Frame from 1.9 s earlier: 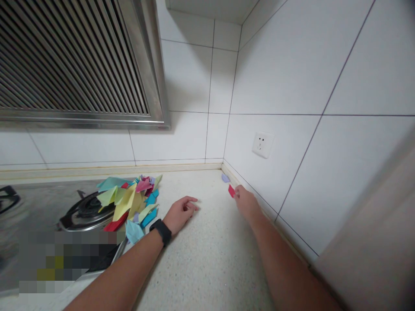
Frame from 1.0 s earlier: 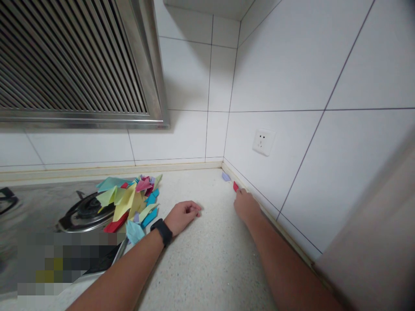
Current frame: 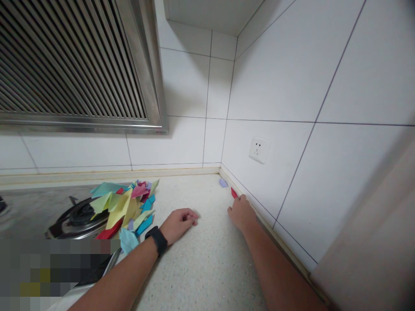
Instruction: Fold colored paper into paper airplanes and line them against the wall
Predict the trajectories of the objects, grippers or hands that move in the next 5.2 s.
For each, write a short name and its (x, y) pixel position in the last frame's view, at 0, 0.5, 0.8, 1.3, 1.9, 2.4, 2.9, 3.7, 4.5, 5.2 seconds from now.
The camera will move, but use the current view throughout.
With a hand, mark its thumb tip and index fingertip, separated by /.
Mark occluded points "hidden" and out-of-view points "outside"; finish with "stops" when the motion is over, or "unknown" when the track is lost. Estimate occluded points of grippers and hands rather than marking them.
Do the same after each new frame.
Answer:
large yellow paper airplane: (120, 208) (120, 208) (120, 208) (120, 208) (124, 202) (123, 198) (181, 218) (184, 210) (182, 213) (190, 199)
left hand: (195, 218)/(198, 220) (196, 219)/(199, 220) (194, 222)/(198, 221) (171, 209)/(173, 208) (121, 208)/(122, 204) (115, 198)/(116, 193) (170, 213)/(171, 207) (165, 207)/(177, 209) (173, 216)/(177, 211) (174, 218)/(171, 197)
right hand: (231, 206)/(236, 203) (225, 203)/(227, 198) (207, 214)/(201, 206) (210, 210)/(204, 207) (210, 211)/(205, 210) (209, 212)/(205, 212) (205, 207)/(200, 198) (205, 205)/(205, 207) (203, 211)/(201, 209) (210, 198)/(208, 200)

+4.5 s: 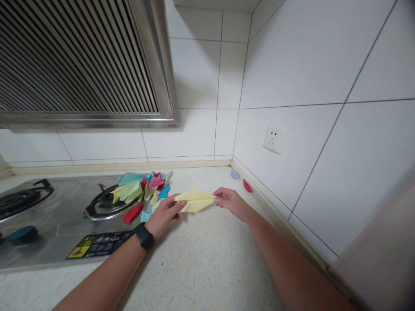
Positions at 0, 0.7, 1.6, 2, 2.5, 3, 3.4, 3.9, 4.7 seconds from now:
large yellow paper airplane: (195, 200) (203, 188) (212, 179) (210, 179) (209, 181) (207, 185) (204, 183) (186, 187) (203, 197)
left hand: (187, 203)/(190, 199) (188, 205)/(184, 186) (193, 212)/(194, 201) (193, 213)/(196, 207) (194, 217)/(197, 215) (194, 219)/(196, 219) (195, 220)/(197, 220) (193, 203)/(198, 205) (198, 212)/(199, 217)
right hand: (215, 200)/(213, 199) (222, 188)/(220, 190) (229, 183)/(226, 184) (228, 183)/(226, 183) (228, 184)/(225, 184) (227, 186)/(223, 184) (224, 188)/(221, 184) (204, 217)/(196, 200) (201, 209)/(199, 207)

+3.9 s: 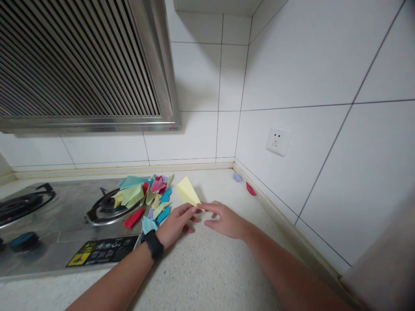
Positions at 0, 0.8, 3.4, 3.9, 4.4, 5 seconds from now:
large yellow paper airplane: (188, 192) (206, 202) (253, 206) (251, 208) (250, 203) (250, 203)
left hand: (196, 209)/(201, 210) (200, 217)/(202, 222) unknown
right hand: (207, 223)/(198, 204) (203, 215)/(201, 212) (257, 209)/(251, 207) (259, 207)/(252, 207) (244, 198)/(229, 192) (205, 207)/(198, 204)

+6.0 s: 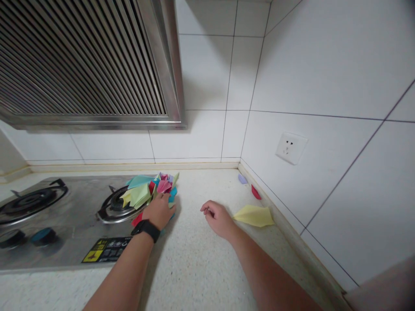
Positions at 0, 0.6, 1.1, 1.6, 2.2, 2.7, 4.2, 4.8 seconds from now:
small pale green paper airplane: (175, 206) (184, 202) (207, 209) (207, 208) (212, 214) (206, 209) (205, 214) (211, 207)
left hand: (175, 205)/(172, 196) (184, 207)/(183, 203) (204, 213)/(205, 208) (200, 211)/(200, 210) (202, 214)/(203, 213) (200, 209)/(200, 203) (204, 216)/(202, 217) (205, 214)/(206, 209)
right hand: (209, 213)/(202, 212) (211, 211)/(203, 209) (214, 209)/(209, 205) (215, 208)/(213, 206) (211, 217)/(208, 212) (212, 209)/(210, 208) (207, 215)/(208, 217) (214, 204)/(214, 205)

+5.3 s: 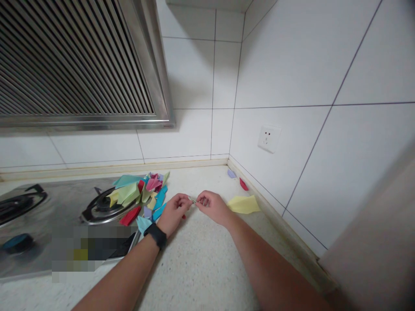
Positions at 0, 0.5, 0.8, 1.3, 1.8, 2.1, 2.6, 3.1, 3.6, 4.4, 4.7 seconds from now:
right hand: (197, 204)/(197, 203) (200, 202)/(199, 200) (200, 203)/(199, 202) (200, 199)/(201, 200) (201, 199)/(201, 199) (199, 203)/(199, 203) (201, 197)/(201, 199) (199, 202)/(199, 202) (199, 205)/(201, 204) (197, 202)/(198, 205) (197, 202)/(198, 204)

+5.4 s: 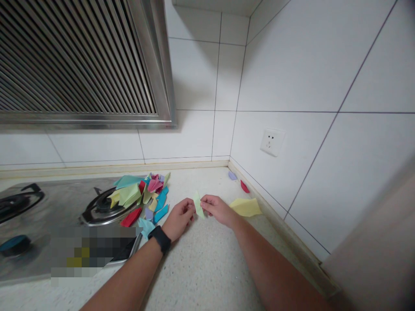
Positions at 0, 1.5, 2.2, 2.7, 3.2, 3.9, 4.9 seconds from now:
small pale green paper airplane: (198, 206) (198, 205) (192, 200) (191, 199) (203, 184) (240, 183) hidden
right hand: (200, 204)/(201, 207) (200, 205)/(201, 209) (201, 209)/(202, 208) (202, 208)/(200, 208) (212, 201)/(206, 194) (237, 192)/(245, 196) (236, 192)/(245, 196)

